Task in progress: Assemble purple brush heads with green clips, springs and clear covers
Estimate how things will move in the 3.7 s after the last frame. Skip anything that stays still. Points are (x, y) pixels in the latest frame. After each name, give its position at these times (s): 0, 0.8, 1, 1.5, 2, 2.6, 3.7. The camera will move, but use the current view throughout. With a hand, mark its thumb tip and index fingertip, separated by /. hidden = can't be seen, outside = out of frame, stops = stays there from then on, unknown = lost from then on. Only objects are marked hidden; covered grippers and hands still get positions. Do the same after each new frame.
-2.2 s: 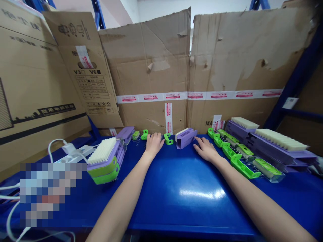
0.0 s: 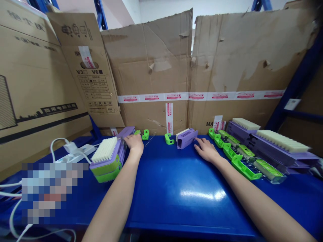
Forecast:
green plastic clip: (169, 139) (169, 139) (169, 139) (169, 137) (162, 137) stops
left hand: (136, 139)/(137, 139) (138, 137)/(137, 136) (149, 135)/(150, 133) (168, 144)/(171, 142) (156, 140)/(156, 136) (144, 134)/(144, 132) (139, 136)/(140, 135)

